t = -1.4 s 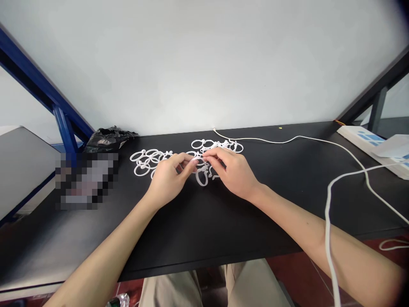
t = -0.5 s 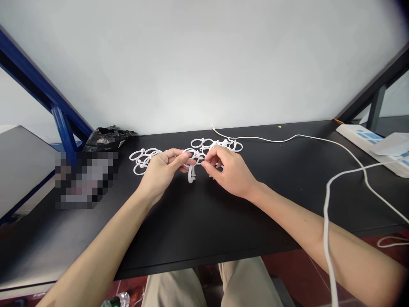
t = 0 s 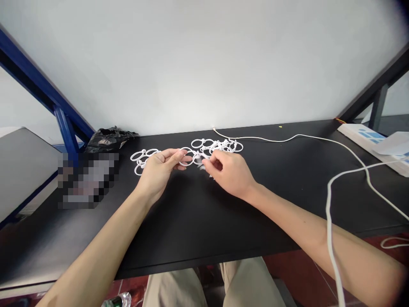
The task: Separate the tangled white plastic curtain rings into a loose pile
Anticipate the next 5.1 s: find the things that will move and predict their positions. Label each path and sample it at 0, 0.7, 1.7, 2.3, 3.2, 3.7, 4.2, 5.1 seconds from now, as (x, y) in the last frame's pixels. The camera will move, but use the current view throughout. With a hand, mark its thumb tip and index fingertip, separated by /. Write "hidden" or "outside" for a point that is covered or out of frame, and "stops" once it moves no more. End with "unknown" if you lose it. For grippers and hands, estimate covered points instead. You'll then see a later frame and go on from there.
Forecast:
white plastic curtain ring: (203, 164) (207, 174) (207, 174) (202, 171) (193, 167) (195, 165) (160, 173) (158, 173)
white plastic curtain ring: (216, 170) (216, 170) (216, 170) (216, 170) (216, 170) (214, 171) (213, 172) (201, 168)
left hand: (185, 150)/(187, 153) (189, 154)/(193, 158) (194, 165)/(194, 155) (190, 157)/(191, 159) (192, 162)/(194, 163) (203, 172)/(203, 157) (162, 154)/(153, 142) (205, 179)/(203, 162)
right hand: (204, 162)/(215, 171) (205, 163)/(198, 160) (204, 166)/(200, 162) (204, 166)/(203, 171) (206, 166)/(197, 164) (207, 163)/(200, 163) (217, 165)/(207, 162) (204, 165)/(208, 168)

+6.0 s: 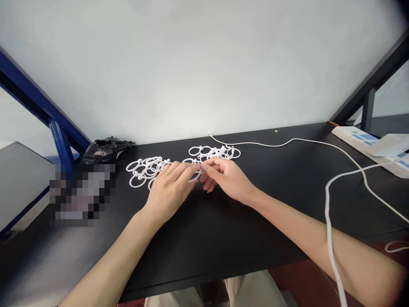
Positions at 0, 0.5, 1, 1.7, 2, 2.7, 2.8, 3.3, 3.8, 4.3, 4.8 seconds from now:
white plastic curtain ring: (188, 163) (188, 163) (188, 163) (188, 163) (188, 164) (188, 166) (189, 164) (192, 173) (192, 175) (170, 170) hidden
left hand: (193, 177)/(200, 168) (198, 177)/(196, 162) (198, 180)/(197, 163) (198, 183)/(197, 171) (193, 176)/(191, 165) (187, 173)/(188, 173) (187, 171)/(187, 171) (196, 179)/(192, 172) (198, 180)/(197, 168) (175, 169)/(172, 156) (187, 169)/(191, 171)
right hand: (201, 165)/(200, 171) (205, 171)/(203, 170) (205, 171)/(197, 164) (203, 174)/(196, 176) (202, 174)/(195, 167) (206, 176)/(204, 178) (207, 176)/(204, 177) (204, 171)/(196, 168) (204, 169)/(198, 171) (206, 177)/(204, 178) (197, 180)/(193, 179)

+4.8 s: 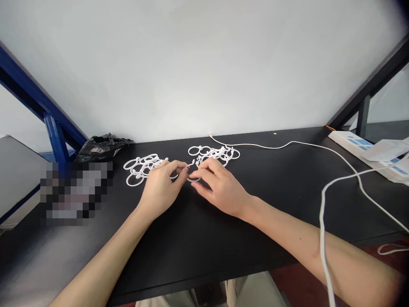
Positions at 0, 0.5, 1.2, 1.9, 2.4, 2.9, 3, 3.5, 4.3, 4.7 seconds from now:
white plastic curtain ring: (194, 174) (188, 180) (186, 174) (190, 162) (189, 173) (188, 173) (189, 175) (189, 176) (173, 172) hidden
left hand: (186, 169)/(189, 171) (186, 170)/(192, 171) (191, 175)/(191, 164) (191, 167)/(196, 163) (187, 170)/(197, 167) (195, 180)/(194, 165) (195, 181)/(195, 166) (197, 181)/(195, 166) (189, 169)/(188, 158) (196, 173)/(194, 158)
right hand: (196, 180)/(192, 179) (199, 179)/(189, 174) (202, 172)/(195, 164) (201, 171)/(196, 172) (198, 178)/(192, 174) (202, 175)/(193, 167) (202, 175)/(194, 171) (202, 173)/(197, 173) (204, 168)/(203, 171) (200, 172)/(200, 178)

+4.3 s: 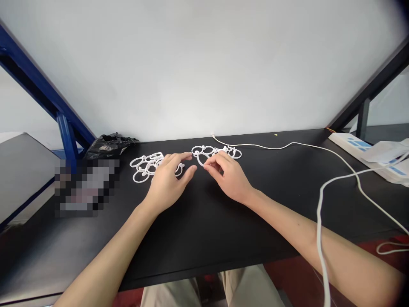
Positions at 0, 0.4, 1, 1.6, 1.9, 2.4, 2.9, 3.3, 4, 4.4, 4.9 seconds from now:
white plastic curtain ring: (202, 159) (197, 161) (194, 168) (195, 169) (195, 170) (196, 174) (192, 171) (181, 173) (186, 179) stops
white plastic curtain ring: hidden hidden hidden hidden hidden hidden hidden (222, 160) (193, 165) (195, 166) (195, 169)
left hand: (194, 167)/(193, 156) (201, 170)/(198, 157) (197, 165)/(198, 172) (202, 176)/(201, 161) (203, 176)/(201, 165) (203, 179)/(200, 167) (197, 175)/(194, 164) (185, 169)/(182, 158) (193, 164)/(192, 153) (198, 175)/(198, 156) (199, 176)/(198, 160)
right hand: (208, 166)/(207, 169) (204, 169)/(204, 175) (205, 172)/(197, 167) (205, 167)/(203, 170) (205, 167)/(202, 170) (206, 171)/(198, 170) (207, 168)/(200, 162) (223, 157)/(221, 151) (205, 169)/(201, 174) (205, 171)/(203, 175) (205, 168)/(200, 163)

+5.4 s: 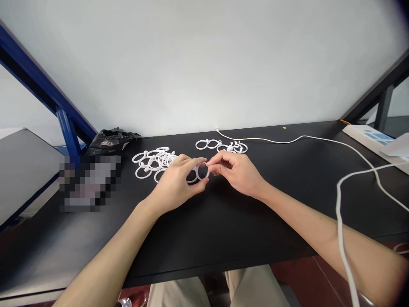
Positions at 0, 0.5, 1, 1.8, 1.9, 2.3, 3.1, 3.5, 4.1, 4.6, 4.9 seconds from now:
white plastic curtain ring: (202, 171) (192, 169) (183, 161) hidden hidden hidden hidden hidden hidden hidden hidden
white plastic curtain ring: hidden (228, 159) (228, 158) (200, 161) (201, 165) (200, 168) (185, 160) (183, 162) hidden hidden hidden
white plastic curtain ring: hidden hidden hidden hidden hidden hidden (228, 157) (222, 152) (202, 163) (201, 170) (200, 171)
left hand: (206, 179)/(207, 162) (196, 176)/(197, 158) (181, 164)/(183, 155) (201, 167)/(202, 154) (202, 169)/(204, 156) (205, 170)/(205, 156) (189, 162)/(187, 149) (192, 163)/(191, 152) (208, 170)/(205, 157) (208, 174)/(205, 159) (208, 176)/(204, 161)
right hand: (208, 168)/(209, 169) (226, 148)/(223, 146) (225, 159)/(226, 161) (209, 166)/(206, 165) (210, 165)/(205, 156) (214, 165)/(203, 162) (221, 158)/(219, 154) (224, 159)/(223, 161) (212, 165)/(209, 162) (212, 166)/(203, 161) (212, 166)/(205, 167)

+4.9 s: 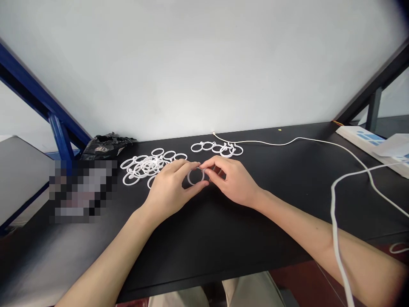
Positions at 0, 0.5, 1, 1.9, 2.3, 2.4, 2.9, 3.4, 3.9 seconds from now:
white plastic curtain ring: (196, 176) (182, 166) hidden hidden hidden hidden hidden hidden hidden
white plastic curtain ring: hidden hidden (217, 150) (211, 149) (196, 166) (195, 166) (197, 173) (195, 174) (193, 168)
left hand: (204, 180)/(200, 166) (188, 169)/(186, 156) (191, 170)/(191, 161) (197, 173)/(198, 165) (195, 161)/(204, 170) (196, 163)/(204, 169) (204, 179)/(202, 162) (203, 180)/(201, 163) (197, 173)/(196, 159)
right hand: (208, 170)/(200, 171) (220, 158)/(217, 153) (221, 157)/(220, 159) (214, 157)/(212, 166) (203, 177)/(195, 179) (202, 178)/(194, 180) (206, 171)/(200, 162) (207, 172)/(199, 171) (209, 169)/(202, 160)

